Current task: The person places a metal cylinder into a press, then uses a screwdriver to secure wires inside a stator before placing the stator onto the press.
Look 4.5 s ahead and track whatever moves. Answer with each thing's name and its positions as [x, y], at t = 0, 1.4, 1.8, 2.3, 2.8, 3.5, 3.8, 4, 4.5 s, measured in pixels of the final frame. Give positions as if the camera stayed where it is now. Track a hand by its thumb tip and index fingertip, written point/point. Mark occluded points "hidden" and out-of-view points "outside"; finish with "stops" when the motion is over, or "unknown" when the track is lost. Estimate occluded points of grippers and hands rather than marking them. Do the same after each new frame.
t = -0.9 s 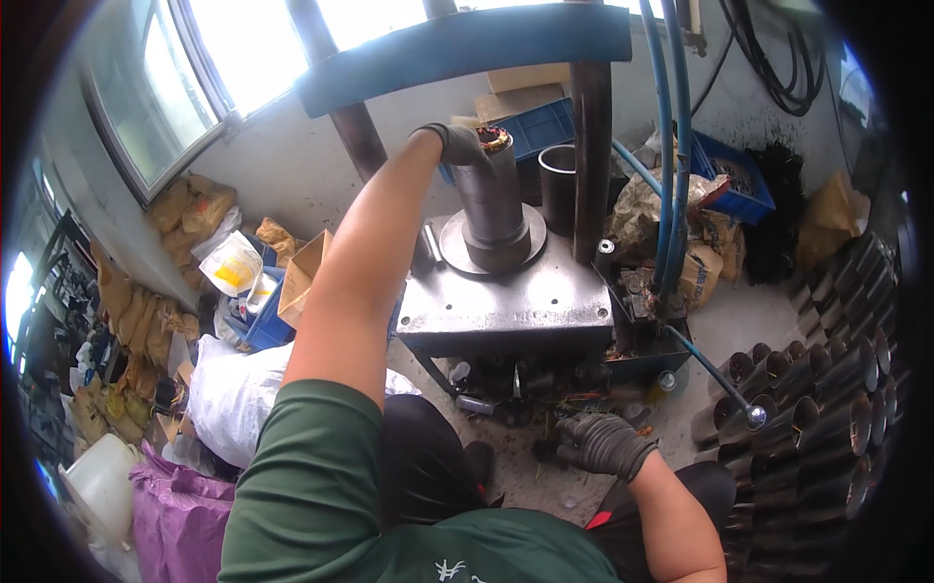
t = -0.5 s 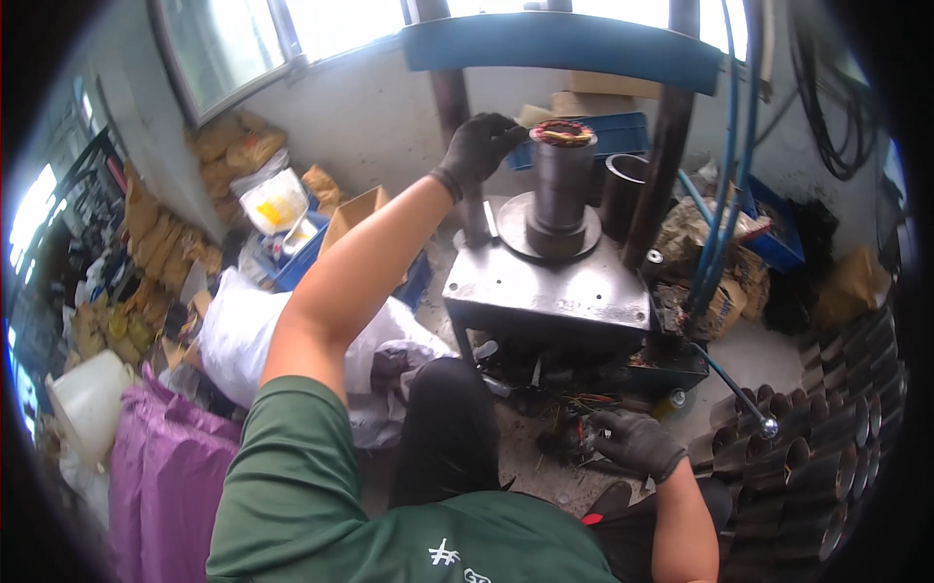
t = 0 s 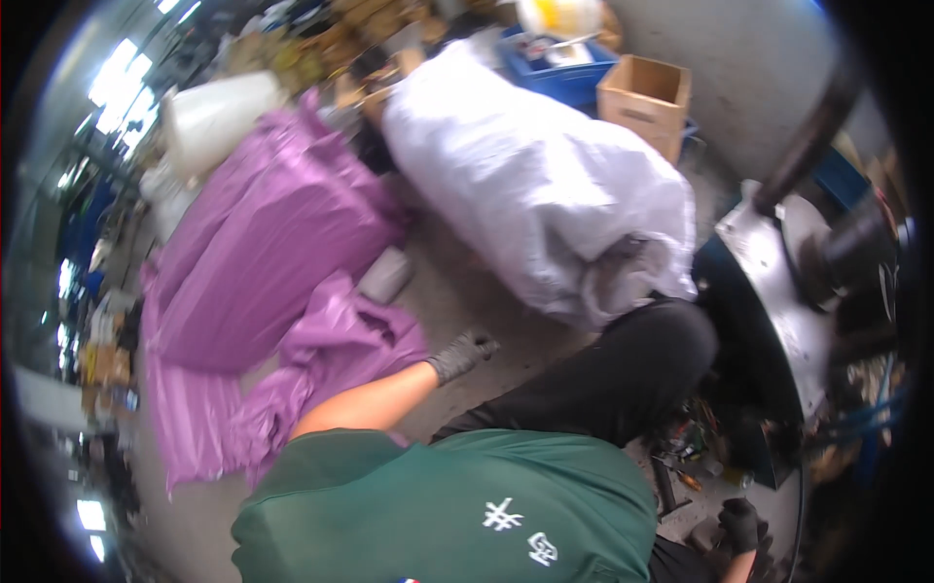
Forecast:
grey hollow cylinder: [385, 275] [385, 275] [399, 268] [370, 118] [805, 448] [771, 459] [751, 471] [731, 480] [651, 439]
left hand: [496, 351]/[492, 349] [409, 311]/[408, 316] [401, 272]/[398, 282] [427, 162]/[405, 123] [780, 430]/[813, 405] [726, 469]/[738, 459] [708, 459]/[723, 465] [719, 443]/[723, 445] [768, 401]/[765, 374]
right hand: [726, 513]/[729, 502] [752, 474]/[758, 462] [747, 456]/[759, 434] [749, 428]/[773, 389] [762, 479]/[775, 461] [762, 490]/[761, 470] [752, 497]/[746, 479] [740, 498]/[732, 482] [620, 441]/[638, 426]

